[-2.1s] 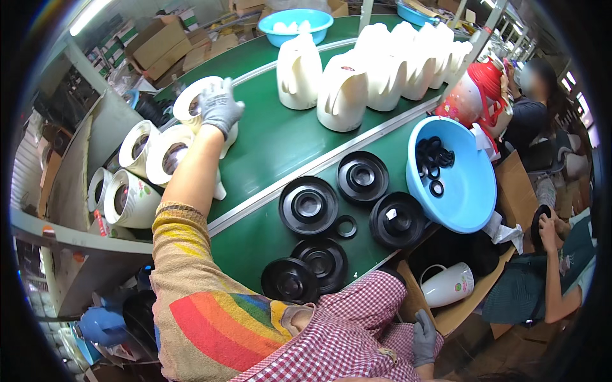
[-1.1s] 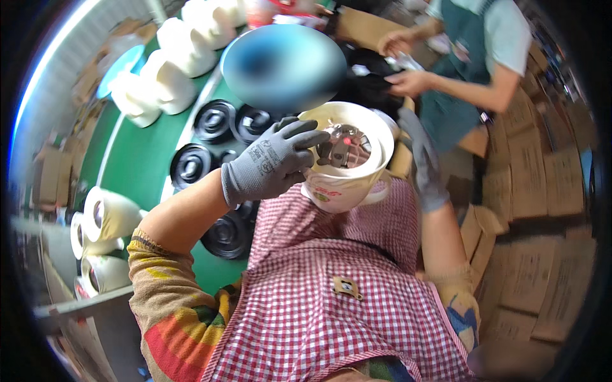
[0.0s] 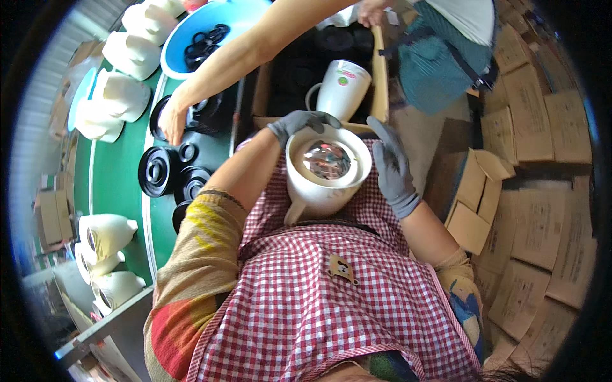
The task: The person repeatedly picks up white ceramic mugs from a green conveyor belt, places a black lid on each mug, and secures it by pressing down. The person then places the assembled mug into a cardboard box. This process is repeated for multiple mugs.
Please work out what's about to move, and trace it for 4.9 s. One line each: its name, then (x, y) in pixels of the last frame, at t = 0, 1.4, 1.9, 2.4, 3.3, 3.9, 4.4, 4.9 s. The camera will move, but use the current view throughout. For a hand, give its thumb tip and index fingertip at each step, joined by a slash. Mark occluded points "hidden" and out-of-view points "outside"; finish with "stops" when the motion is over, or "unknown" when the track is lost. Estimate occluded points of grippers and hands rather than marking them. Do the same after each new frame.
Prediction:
white jug with flower print: (326, 172) (327, 148) (324, 161) (325, 167) (326, 163) (333, 176) (323, 167) (329, 172)
round black lid: (203, 110) (333, 90) (331, 134) (331, 138) (330, 133) (337, 144) (327, 138) (336, 141)
left hand: (322, 132)/(337, 126) (288, 80)/(295, 64) (303, 106)/(318, 115) (303, 123)/(318, 124) (302, 100)/(317, 109) (315, 137)/(319, 128) (299, 107)/(316, 110) (318, 137)/(328, 131)
right hand: (372, 144)/(373, 121) (366, 89)/(362, 69) (366, 121)/(347, 129) (354, 124)/(346, 133) (355, 121)/(342, 106) (353, 128)/(341, 128) (349, 136)/(337, 131) (355, 133)/(338, 118)

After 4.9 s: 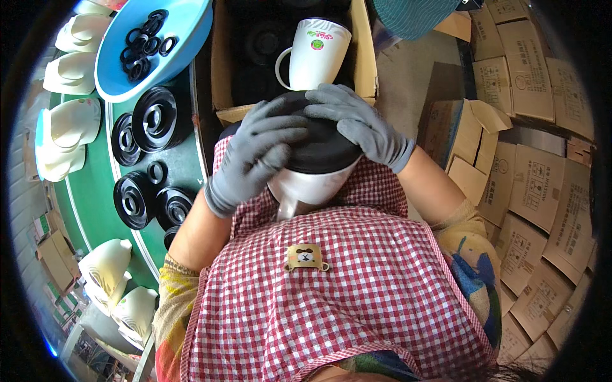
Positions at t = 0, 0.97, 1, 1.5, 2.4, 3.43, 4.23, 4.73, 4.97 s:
white jug with flower print: (311, 181) (289, 183) (285, 183) (307, 169) (301, 183) (296, 187) (305, 156) (296, 162) (313, 163)
round black lid: (314, 134) (294, 138) (302, 141) (314, 140) (303, 141) (298, 146) (298, 135) (295, 144) (310, 142)
left hand: (288, 152)/(301, 134) (294, 101)/(297, 90) (300, 96)/(300, 87) (332, 92)/(330, 85) (322, 93)/(331, 92) (307, 89)/(319, 89) (353, 100)/(339, 100) (319, 93)/(317, 98) (345, 108)/(338, 107)
right hand: (337, 126)/(311, 110) (289, 182)/(247, 131) (273, 198)/(234, 148) (276, 214)/(239, 169) (321, 165)/(280, 140) (338, 176)/(276, 152) (254, 220)/(215, 181) (310, 194)/(251, 169) (265, 212)/(228, 175)

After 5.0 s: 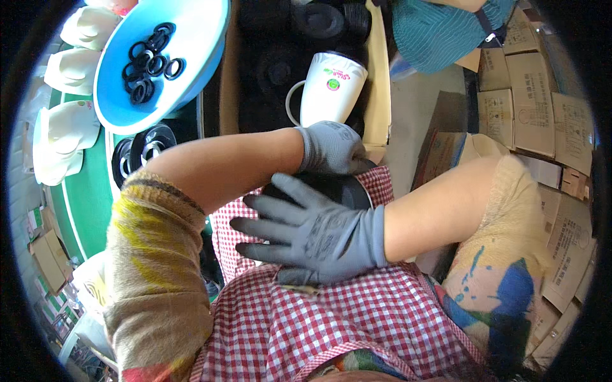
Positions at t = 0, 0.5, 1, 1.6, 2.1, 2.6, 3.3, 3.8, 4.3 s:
white jug with flower print: (320, 220) (323, 217) (132, 216) (69, 203) (75, 184) (73, 188) (75, 183) (70, 192) (70, 191)
white jug with black base: (331, 89) (331, 89) (331, 89) (331, 89) (331, 89) (331, 89) (331, 89) (325, 92) (318, 97)
round black lid: (320, 205) (352, 232) (179, 220) hidden hidden hidden hidden hidden hidden
left hand: (354, 163)/(347, 158) (240, 205)/(245, 217) (134, 304)/(128, 276) (66, 211)/(67, 214) (77, 188)/(78, 193) (96, 203)/(83, 211) (96, 201)/(82, 207) (64, 208)/(66, 210) (218, 193)/(220, 156)
right hand: (282, 279)/(248, 245) (367, 217)/(352, 168) (318, 233)/(300, 163) (366, 118)/(367, 103) (346, 71)/(354, 52) (381, 94)/(383, 81) (377, 106)/(380, 94) (342, 86)/(360, 55) (327, 95)/(332, 73)

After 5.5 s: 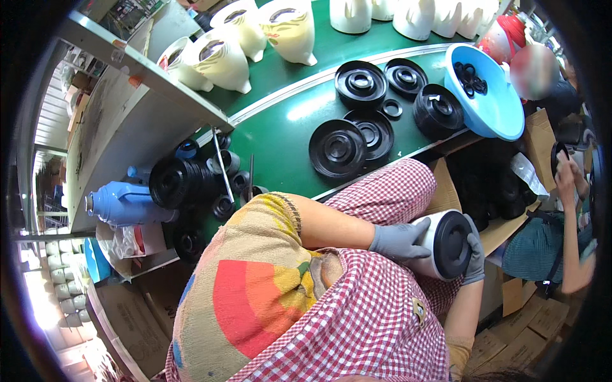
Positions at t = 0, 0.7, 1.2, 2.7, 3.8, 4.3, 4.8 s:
metal socket wrench with bar handle: (252, 189) (253, 183) (487, 242) (465, 232) (486, 226) (471, 227) (465, 227)
left hand: (425, 257)/(428, 221) (251, 165)/(244, 160) (483, 226)/(495, 216) (461, 206)/(470, 206) (436, 258)/(455, 241) (466, 244)/(471, 220) (446, 217)/(450, 216)
right hand: (471, 235)/(465, 216) (475, 227)/(473, 214) (502, 239)/(504, 212) (470, 264)/(480, 233) (496, 225)/(485, 186) (460, 223)/(462, 201) (461, 234)/(465, 206)

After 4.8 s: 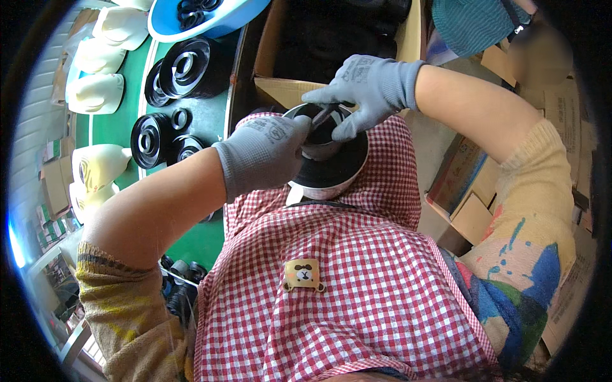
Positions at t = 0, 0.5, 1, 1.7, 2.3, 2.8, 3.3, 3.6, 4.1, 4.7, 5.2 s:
white jug with black base: (327, 172) (327, 172) (327, 172) (327, 172) (320, 155) (350, 123) (270, 131) (134, 151) (104, 63) (112, 52) (112, 52)
white jug with flower print: (99, 165) (99, 165) (99, 165) (99, 165) (99, 165) (99, 165) (99, 165) (99, 165) (99, 165) (99, 165) (84, 159)
metal socket wrench with bar handle: (320, 131) (318, 133) (310, 136) (309, 117) (148, 215) (164, 232) (154, 238) stops
left hand: (291, 148)/(301, 132) (291, 134)/(310, 117) (318, 108)/(327, 91) (350, 85)/(365, 82) (149, 236)/(152, 236) (163, 237)/(150, 238) (227, 240)/(238, 186) (168, 233)/(162, 183) (106, 65)/(106, 67) (101, 65)/(93, 76) (88, 161)/(82, 163)
right hand: (334, 133)/(311, 95) (336, 146)/(313, 108) (306, 163)/(291, 111) (247, 209)/(277, 195) (342, 111)/(334, 105) (461, 84)/(428, 48) (374, 100)/(364, 77) (373, 103)/(367, 88) (362, 115)/(359, 98) (353, 124)/(351, 107) (350, 128)/(346, 109)

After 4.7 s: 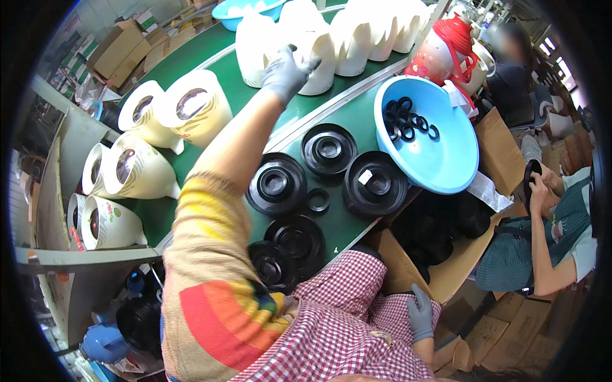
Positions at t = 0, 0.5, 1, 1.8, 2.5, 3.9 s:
white jug with flower print: (195, 107) (203, 106) (439, 316) (412, 349) (402, 315) (408, 339)
round black lid: (374, 183) (374, 183) (374, 183) (374, 183) (374, 183) (425, 320)
left hand: (314, 64)/(292, 54) (204, 114)/(198, 107) (425, 331)/(447, 320) (369, 353)/(388, 357) (374, 217)/(367, 207) (421, 309)/(423, 306)
right hand: (409, 300)/(414, 288) (407, 302)/(412, 288) (474, 334)/(484, 297) (447, 323)/(428, 301) (425, 296)/(424, 278) (438, 322)/(432, 324)

